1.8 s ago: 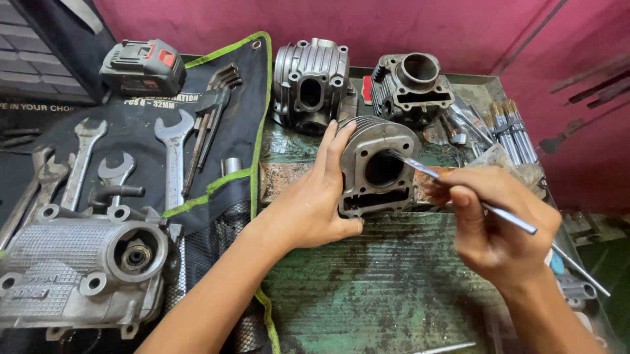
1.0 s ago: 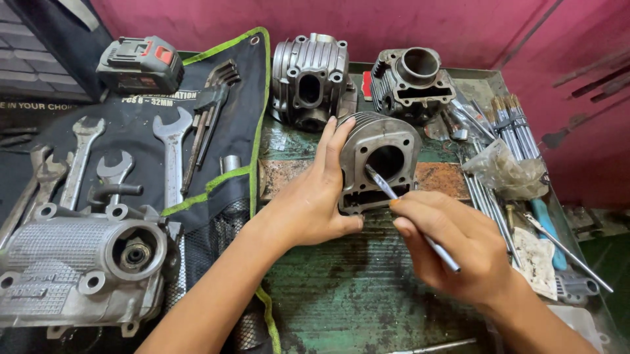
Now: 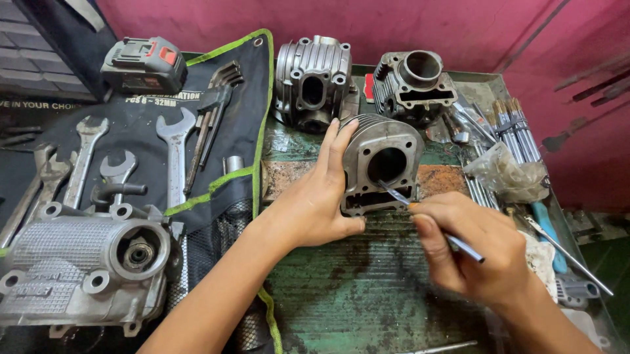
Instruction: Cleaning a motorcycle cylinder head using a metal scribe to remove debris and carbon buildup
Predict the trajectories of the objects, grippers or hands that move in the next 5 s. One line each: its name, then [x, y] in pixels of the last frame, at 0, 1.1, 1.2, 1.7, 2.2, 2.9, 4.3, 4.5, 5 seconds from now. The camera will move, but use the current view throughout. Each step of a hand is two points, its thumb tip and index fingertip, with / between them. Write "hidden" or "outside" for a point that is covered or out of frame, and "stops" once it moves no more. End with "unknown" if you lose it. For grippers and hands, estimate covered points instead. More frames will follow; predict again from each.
thin bluish metal scribe: [431, 220] [458, 193] [435, 204] [471, 196] [427, 223] [456, 200] [442, 214] [475, 194] [476, 194]
right hand: [421, 223]/[413, 217] [454, 194]/[438, 185] [431, 212]/[415, 193] [467, 186]/[457, 183] [417, 224]/[407, 214] [452, 191]/[438, 196] [432, 210]/[423, 208] [472, 183]/[455, 182] [473, 179]/[458, 181]

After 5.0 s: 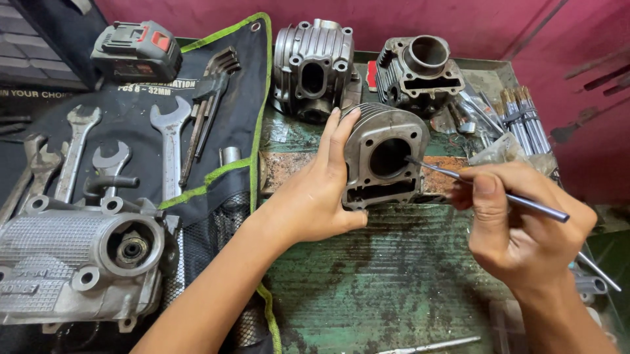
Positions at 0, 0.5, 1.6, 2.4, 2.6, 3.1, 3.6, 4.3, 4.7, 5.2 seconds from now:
thin bluish metal scribe: [486, 188] [472, 194] [454, 194] [434, 216] [443, 229] [440, 216] [469, 200] [453, 191] [439, 212] [440, 202]
right hand: [484, 172]/[466, 174] [466, 183]/[454, 186] [448, 196]/[436, 181] [426, 217]/[415, 206] [435, 226]/[424, 220] [430, 212]/[423, 215] [469, 192]/[454, 190] [448, 192]/[433, 179] [433, 212]/[419, 206] [433, 205]/[418, 191]

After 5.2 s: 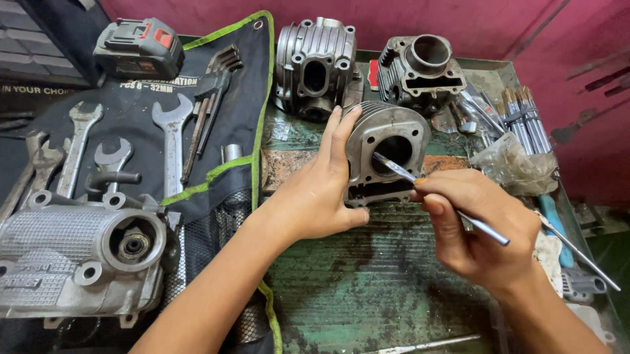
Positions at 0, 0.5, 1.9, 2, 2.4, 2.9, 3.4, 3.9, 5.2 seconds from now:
thin bluish metal scribe: [441, 199] [486, 179] [489, 177] [488, 180] [426, 215] [493, 184] [490, 181] [443, 195] [438, 207]
right hand: [435, 202]/[419, 188] [491, 160]/[466, 166] [490, 163]/[471, 166] [493, 164]/[471, 167] [419, 216]/[407, 203] [494, 171]/[475, 168] [495, 164]/[471, 167] [439, 193]/[423, 181] [435, 201]/[421, 199]

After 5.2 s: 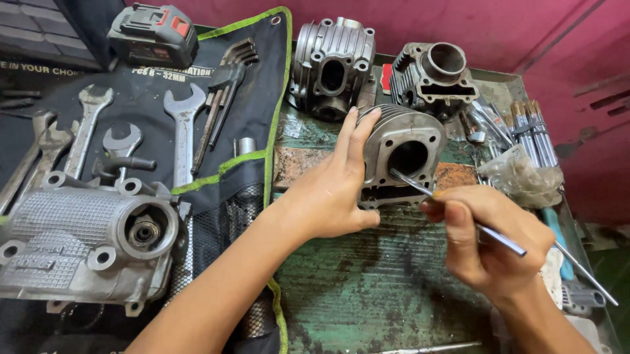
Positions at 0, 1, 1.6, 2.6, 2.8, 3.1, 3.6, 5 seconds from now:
thin bluish metal scribe: [458, 212] [510, 206] [524, 195] [510, 168] [518, 165] [532, 168] [518, 169] [513, 182]
left hand: [374, 223]/[374, 115] [375, 223]/[375, 115] [375, 224]/[377, 115] [403, 215]/[374, 105] [401, 220]/[383, 108] [403, 228]/[395, 117] [403, 221]/[385, 112] [399, 224]/[388, 117]
right hand: [456, 206]/[439, 204] [517, 192]/[493, 186] [535, 181]/[510, 176] [514, 155]/[497, 158] [524, 150]/[502, 155] [546, 152]/[517, 161] [525, 150]/[497, 158] [522, 159]/[491, 173]

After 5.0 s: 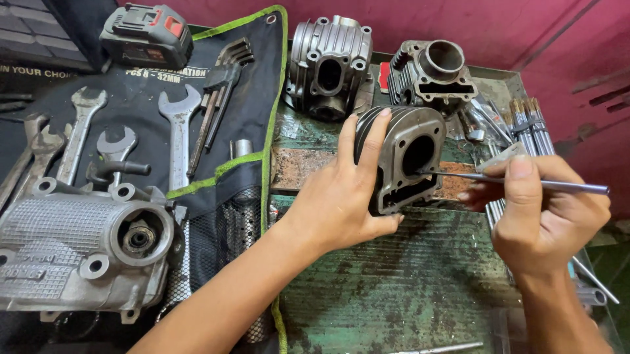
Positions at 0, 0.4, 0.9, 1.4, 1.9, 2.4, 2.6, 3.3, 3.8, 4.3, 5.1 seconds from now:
thin bluish metal scribe: [512, 181] [519, 168] [500, 193] [526, 178] [517, 176] [506, 195] [513, 188] [529, 173] [515, 183] stops
right hand: [521, 158]/[490, 172] [521, 152]/[499, 155] [502, 172]/[473, 183] [531, 158]/[501, 166] [528, 166]/[506, 161] [510, 176]/[481, 184] [521, 177]/[499, 169] [544, 159]/[513, 163] [515, 166]/[491, 174] stops

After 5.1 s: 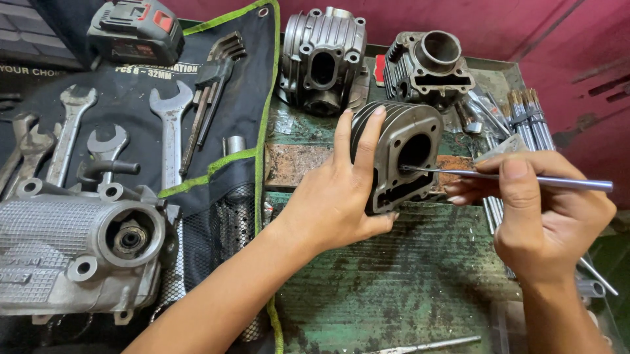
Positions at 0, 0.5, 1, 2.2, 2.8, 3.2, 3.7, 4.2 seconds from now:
thin bluish metal scribe: [507, 177] [519, 171] [504, 184] [513, 180] [511, 180] [525, 169] [510, 173] [498, 184]
right hand: [509, 157]/[484, 167] [527, 157]/[507, 158] [503, 161]/[475, 176] [519, 158]/[485, 174] [520, 158]/[484, 174] [533, 151]/[503, 157] [511, 160]/[486, 160] [501, 167]/[471, 177]

